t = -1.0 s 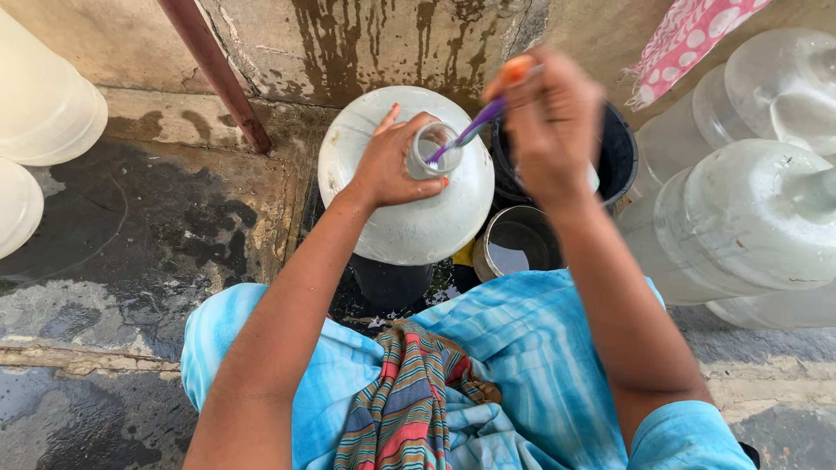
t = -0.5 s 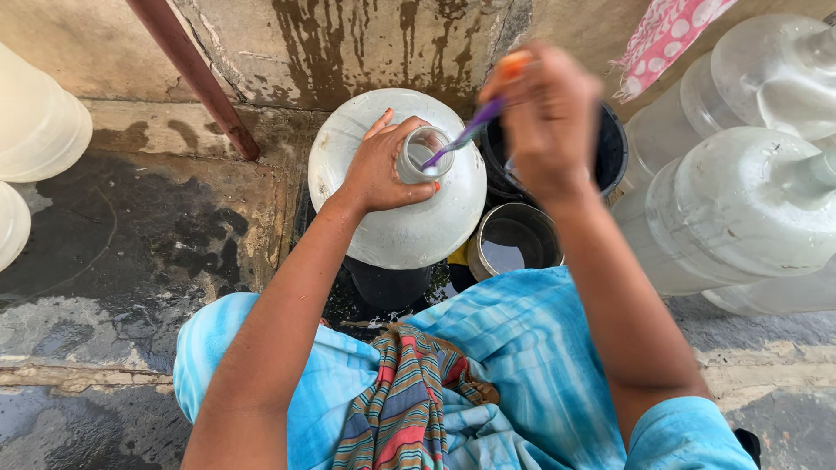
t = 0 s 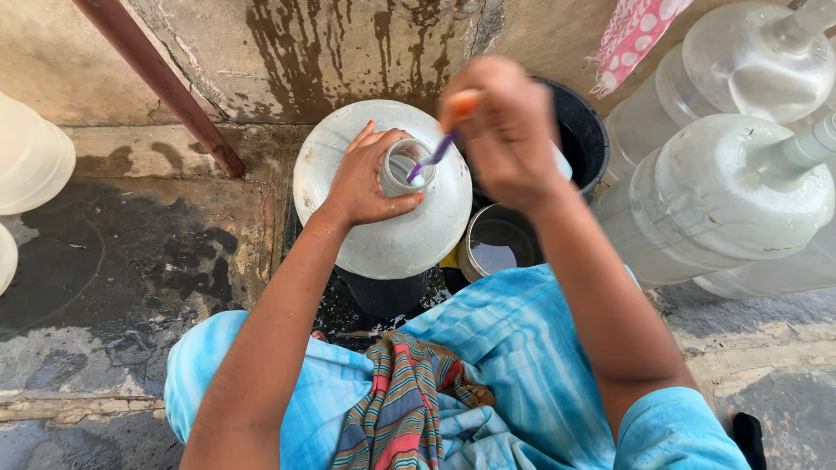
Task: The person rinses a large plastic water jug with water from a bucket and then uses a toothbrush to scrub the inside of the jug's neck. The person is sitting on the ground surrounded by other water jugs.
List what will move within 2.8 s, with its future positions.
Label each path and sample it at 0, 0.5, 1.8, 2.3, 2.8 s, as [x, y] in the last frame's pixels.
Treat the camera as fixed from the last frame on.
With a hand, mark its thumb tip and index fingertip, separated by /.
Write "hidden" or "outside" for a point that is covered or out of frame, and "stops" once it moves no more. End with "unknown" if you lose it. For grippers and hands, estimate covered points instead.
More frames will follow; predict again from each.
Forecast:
purple toothbrush: [444, 144] [435, 155] [422, 157] [421, 157] [426, 145]
left hand: [417, 200]/[413, 142] [424, 200]/[415, 139] [418, 215]/[427, 154] [430, 211]/[412, 122] [436, 201]/[416, 121]
right hand: [455, 109]/[455, 124] [441, 123]/[444, 141] [430, 108]/[427, 122] [417, 124]/[424, 131] [419, 121]/[428, 120]

